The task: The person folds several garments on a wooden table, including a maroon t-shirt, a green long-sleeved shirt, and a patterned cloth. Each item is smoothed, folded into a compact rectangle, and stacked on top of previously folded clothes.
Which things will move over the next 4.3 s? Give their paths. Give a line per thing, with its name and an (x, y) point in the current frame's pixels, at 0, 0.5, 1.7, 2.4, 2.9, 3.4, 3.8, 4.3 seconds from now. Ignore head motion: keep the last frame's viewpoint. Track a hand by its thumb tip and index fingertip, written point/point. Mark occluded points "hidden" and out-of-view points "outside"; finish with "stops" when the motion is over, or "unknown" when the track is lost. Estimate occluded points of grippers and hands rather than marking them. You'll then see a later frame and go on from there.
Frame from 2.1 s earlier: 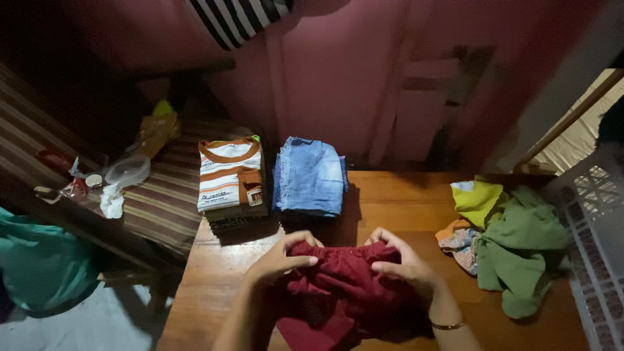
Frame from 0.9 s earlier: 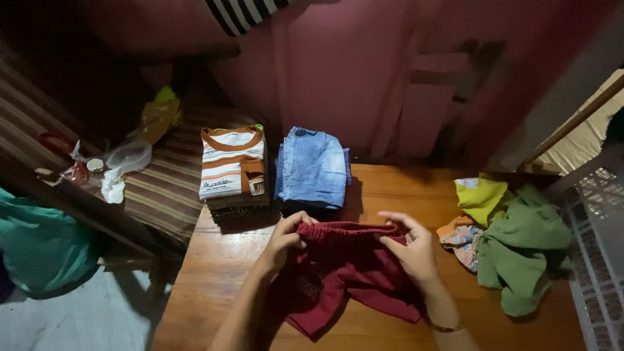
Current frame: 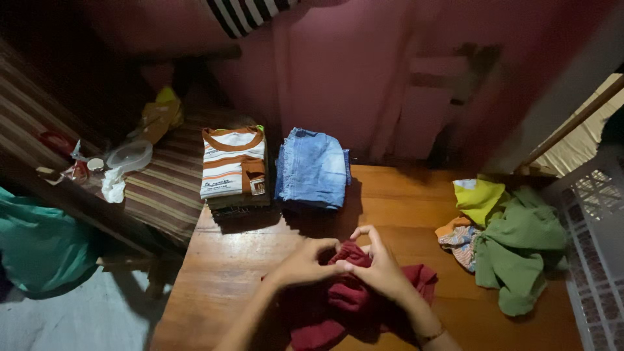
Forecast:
maroon shorts: (346, 294) (329, 273) (324, 270) (327, 259) (323, 262) (320, 290) stops
left hand: (346, 268)/(334, 261) (314, 225)/(318, 225) (319, 230)/(306, 230) (305, 218)/(311, 215) (298, 227)/(292, 219) (276, 263)/(262, 258) (279, 246)/(265, 240) (284, 241)/(279, 233)
right hand: (343, 263)/(354, 237) (360, 263)/(375, 256) (370, 238)/(377, 227) (397, 228)/(402, 220) (360, 240)/(365, 208) (381, 260)/(379, 232) (379, 233)/(377, 224) (374, 234)/(385, 216)

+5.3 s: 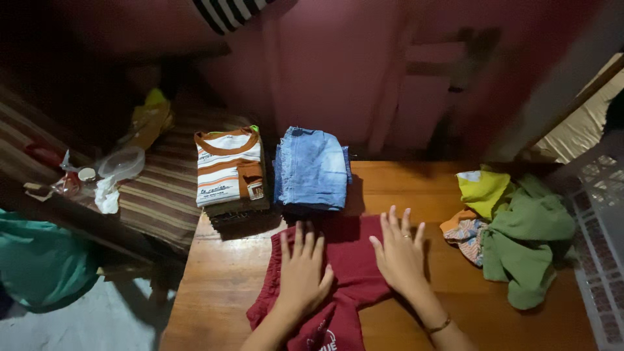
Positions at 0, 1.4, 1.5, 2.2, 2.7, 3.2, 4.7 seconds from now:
maroon shorts: (331, 278) (325, 293) (325, 291) (328, 290) (326, 290) (327, 289) (332, 289)
left hand: (331, 267)/(317, 234) (353, 290)/(350, 282) (356, 291)/(352, 283) (369, 317)/(377, 301) (371, 315)/(381, 284) (356, 283)/(363, 264) (331, 274)/(330, 244)
right hand: (371, 236)/(384, 211) (391, 288)/(392, 271) (392, 282)/(394, 269) (398, 250)/(403, 245) (385, 218)/(395, 219) (384, 216)/(395, 210) (341, 269)/(350, 237)

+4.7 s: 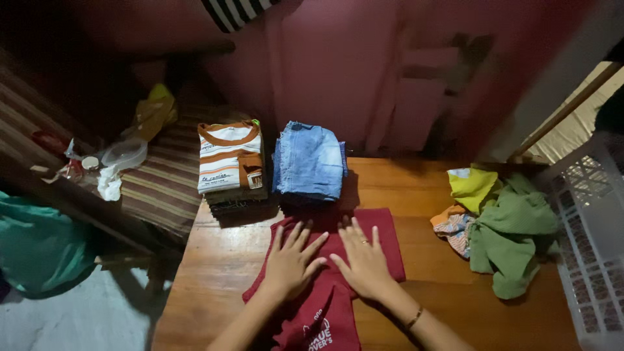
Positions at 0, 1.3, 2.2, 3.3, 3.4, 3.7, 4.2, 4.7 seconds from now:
maroon shorts: (324, 275) (326, 277) (333, 259) (336, 254) (337, 254) (336, 256) stops
left hand: (323, 260)/(323, 232) (297, 255)/(298, 231) (319, 282)/(314, 248) (319, 304)/(319, 263) (323, 309)/(321, 263) (318, 331)/(319, 262) (333, 276)/(327, 241) (338, 306)/(319, 248)
right hand: (333, 256)/(343, 226) (349, 260)/(357, 231) (370, 259)/(387, 254) (391, 290)/(409, 286) (387, 298)/(406, 289) (396, 319)/(399, 281) (336, 277)/(344, 247) (364, 300)/(380, 256)

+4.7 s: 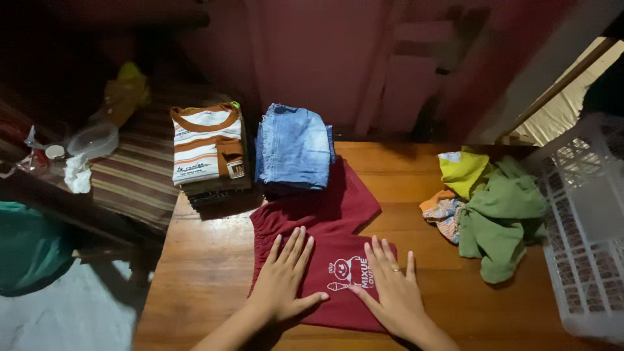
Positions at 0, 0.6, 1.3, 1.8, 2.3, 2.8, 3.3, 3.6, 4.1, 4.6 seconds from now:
left hand: (327, 295)/(308, 236) (317, 270)/(315, 236) (282, 344)/(296, 306) (275, 270)/(278, 257) (273, 285)/(284, 256) (270, 274)/(274, 258) (268, 234)/(263, 235) (269, 226)/(262, 225) (267, 231)/(259, 228) (316, 237)/(308, 213)
right hand: (353, 288)/(370, 243) (329, 265)/(333, 227) (347, 348)/(336, 314) (369, 288)/(352, 274) (376, 266)/(360, 250) (391, 262)/(385, 250) (366, 199)/(372, 197) (363, 197)/(372, 193) (361, 193)/(371, 190) (358, 212)/(373, 190)

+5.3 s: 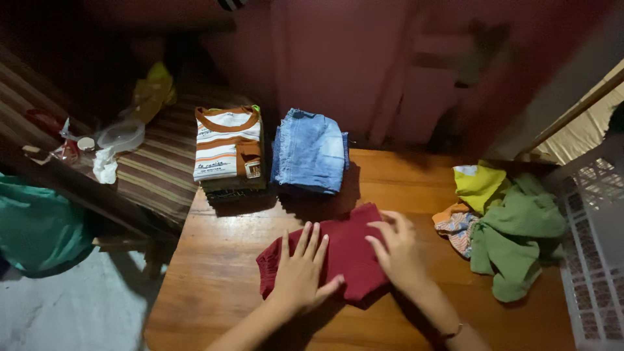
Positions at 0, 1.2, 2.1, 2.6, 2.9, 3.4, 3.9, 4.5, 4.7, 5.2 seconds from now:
left hand: (342, 279)/(322, 234) (332, 267)/(313, 225) (309, 241)/(301, 240) (302, 246)/(301, 225) (303, 253)/(321, 225) (320, 252)/(317, 223) (314, 244)/(305, 230) (311, 239)/(300, 231) (332, 239)/(320, 225) (339, 219)/(341, 229)
right hand: (369, 239)/(372, 225) (370, 224)/(372, 200) (379, 218)/(386, 214) (326, 275)/(325, 236) (340, 252)/(341, 221) (322, 278)/(325, 235) (363, 228)/(358, 214) (368, 225)/(374, 219) (364, 226)/(368, 217) (403, 223)/(397, 231)

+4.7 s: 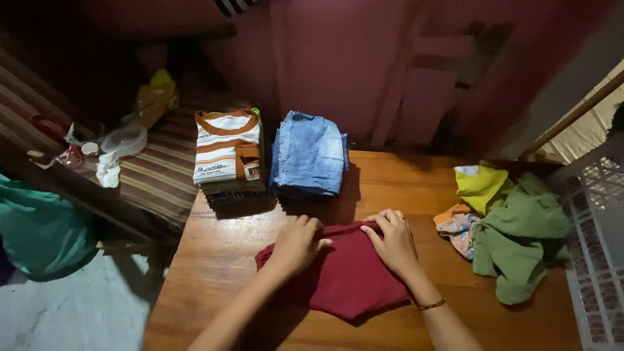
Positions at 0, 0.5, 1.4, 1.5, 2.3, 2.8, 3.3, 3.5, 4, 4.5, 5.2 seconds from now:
maroon shorts: (338, 270) (342, 254) (372, 240) (379, 241) (387, 234) (384, 233) (389, 246) (385, 248) (383, 246) (389, 267) (371, 242)
left hand: (332, 242)/(319, 228) (338, 222)/(340, 232) (333, 205)/(322, 203) (341, 202)/(329, 197) (352, 240)/(337, 229) (343, 227)/(334, 228) (362, 239)/(358, 229) (380, 239)/(384, 216) (380, 236)/(376, 204) (374, 245)/(372, 217) (359, 229)/(352, 203)
right hand: (363, 228)/(368, 219) (402, 225)/(396, 234) (404, 217)/(397, 210) (411, 218)/(412, 203) (409, 263)/(432, 227) (418, 221)/(421, 226) (414, 237)/(427, 222) (388, 236)/(388, 211) (381, 237)/(391, 207) (374, 239)/(378, 216) (370, 214)/(368, 197)

